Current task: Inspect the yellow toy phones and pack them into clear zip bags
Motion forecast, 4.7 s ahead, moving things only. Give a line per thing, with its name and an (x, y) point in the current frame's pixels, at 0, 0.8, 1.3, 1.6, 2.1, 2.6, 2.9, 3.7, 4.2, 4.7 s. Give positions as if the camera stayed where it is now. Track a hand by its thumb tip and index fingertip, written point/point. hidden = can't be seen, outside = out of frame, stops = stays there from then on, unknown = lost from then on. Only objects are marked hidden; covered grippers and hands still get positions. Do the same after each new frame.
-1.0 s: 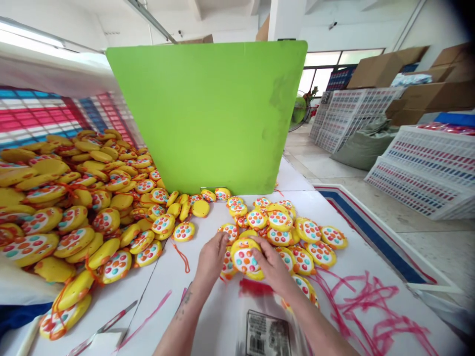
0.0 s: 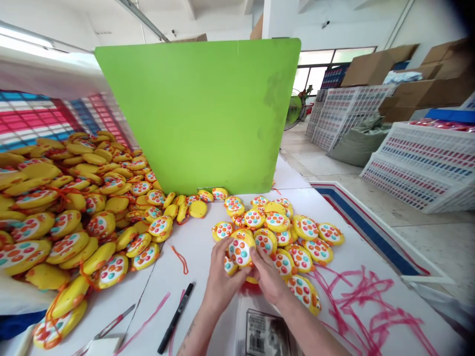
yellow duck toy phone: (240, 249) (239, 259) (237, 264) (246, 248) (253, 218) stops
yellow duck toy phone: (206, 196) (206, 196) (206, 196) (206, 196) (206, 196) (206, 193) (196, 208) (242, 262) stops
yellow duck toy phone: (197, 209) (197, 209) (197, 209) (197, 209) (197, 209) (196, 221) (196, 229) (189, 230) stops
yellow duck toy phone: (220, 194) (220, 194) (220, 194) (220, 194) (220, 194) (219, 194) (213, 203) (196, 211) stops
left hand: (244, 264)/(234, 239) (241, 261)/(229, 238) (229, 251)/(230, 244) (227, 244)/(228, 236) (212, 211)/(210, 199) (219, 198)/(216, 193) (209, 208)/(208, 203) (232, 251)/(230, 243) (240, 258)/(234, 240) (253, 277)/(231, 240)

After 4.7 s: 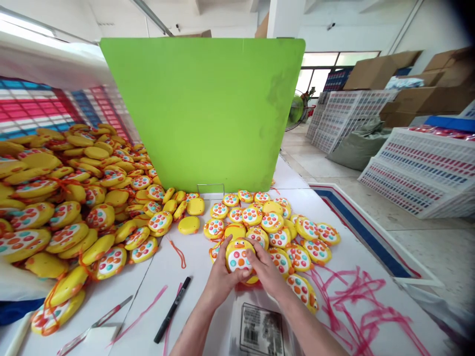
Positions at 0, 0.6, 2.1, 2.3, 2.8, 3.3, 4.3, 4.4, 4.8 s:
yellow duck toy phone: (240, 256) (235, 260) (230, 304) (233, 313) (233, 315) (234, 312) (228, 312) (233, 315) (236, 312)
white marker pen: (20, 336) (20, 336) (20, 336) (20, 336) hidden hidden (268, 279) (305, 242) (220, 277)
left hand: (250, 271)/(230, 237) (229, 239)/(233, 248) (206, 276)/(208, 280) (165, 297)/(160, 291) (50, 329)/(30, 329) unknown
right hand: (248, 249)/(243, 240) (241, 255)/(236, 241) (235, 285)/(228, 277) (238, 296)/(232, 288) (244, 298)/(234, 289) (241, 292)/(233, 282) (266, 270)/(260, 266) (290, 238)/(280, 236) (242, 279)/(242, 281)

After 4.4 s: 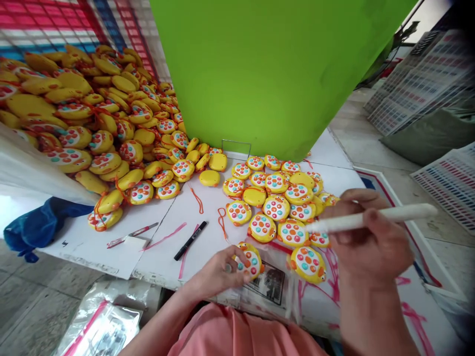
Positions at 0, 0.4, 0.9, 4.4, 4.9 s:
white marker pen: (370, 219) (269, 234) (265, 235) hidden (278, 191)
left hand: (252, 279)/(246, 265) (252, 273)/(239, 246) (251, 272)/(239, 246) unknown
right hand: (344, 209)/(327, 204) (256, 235)/(255, 237) (254, 235)/(255, 241) unknown

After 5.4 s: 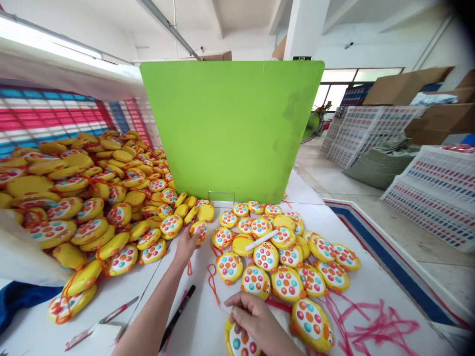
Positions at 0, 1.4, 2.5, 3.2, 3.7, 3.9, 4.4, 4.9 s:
yellow duck toy phone: (198, 231) (253, 290) (255, 328) (267, 346) (258, 323) (255, 322) (257, 328) (256, 324)
small white sponge: (106, 332) (106, 332) hidden (257, 298) (266, 280) (264, 291) (251, 307) (281, 289)
left hand: (200, 230)/(200, 226) (254, 287)/(248, 264) (117, 322)/(107, 320) (253, 303)/(251, 297) (266, 323)/(255, 300) (264, 322)/(253, 299) (265, 332)/(257, 308) (264, 329)/(254, 302)
right hand: (230, 310)/(226, 305) (266, 279)/(256, 266) (257, 300)/(251, 304) (265, 302)/(256, 287) (271, 290)/(275, 288) (271, 300)/(267, 287) (265, 307)/(254, 304) (285, 288)/(276, 273)

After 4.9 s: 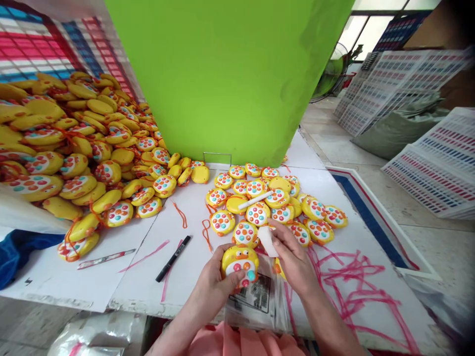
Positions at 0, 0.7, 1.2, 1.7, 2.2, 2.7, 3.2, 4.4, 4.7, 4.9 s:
yellow duck toy phone: (240, 267) (236, 265) (239, 265) (239, 265) (239, 269) (239, 276) (237, 272) (123, 265) (78, 291) (44, 322)
small white sponge: (267, 240) (252, 248) (250, 250) (258, 246) (243, 257) (246, 266) (250, 246) (249, 254) stops
left hand: (247, 270)/(240, 251) (246, 265)/(237, 251) (247, 265)/(237, 254) (245, 266)/(237, 255) (247, 272)/(240, 257) (247, 278)/(241, 259) (242, 274)/(234, 259) (127, 260)/(122, 253) (75, 283)/(77, 279) (25, 317)/(42, 304)
right hand: (271, 240)/(264, 228) (256, 249)/(254, 247) (249, 248)/(240, 237) (258, 231)/(245, 232) (248, 254)/(237, 247) (241, 263)/(233, 250) (251, 236)/(246, 240) (220, 251)/(213, 246) (184, 270)/(178, 265) (144, 273)/(133, 274)

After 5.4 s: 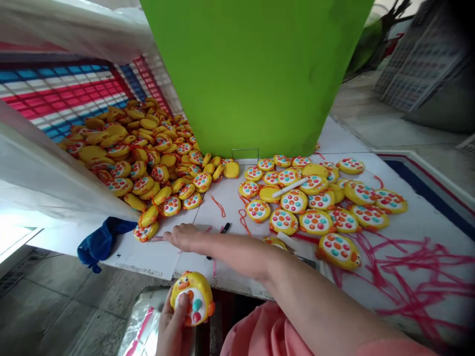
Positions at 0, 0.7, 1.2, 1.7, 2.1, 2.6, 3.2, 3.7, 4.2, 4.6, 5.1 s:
yellow duck toy phone: (191, 298) (282, 299) (275, 296) stops
pink and silver craft knife: (162, 238) (335, 261) (305, 266) (291, 272) (291, 277) stops
left hand: (191, 291)/(191, 284) (293, 300)/(278, 281) (283, 293)/(273, 277) (281, 297)/(272, 277) (281, 296)/(271, 278) (282, 295)/(272, 277) stops
right hand: (169, 235)/(164, 240) (332, 271)/(317, 252) (309, 272)/(292, 254) (296, 278)/(289, 278) (296, 282)/(290, 283) (294, 283)/(294, 287) stops

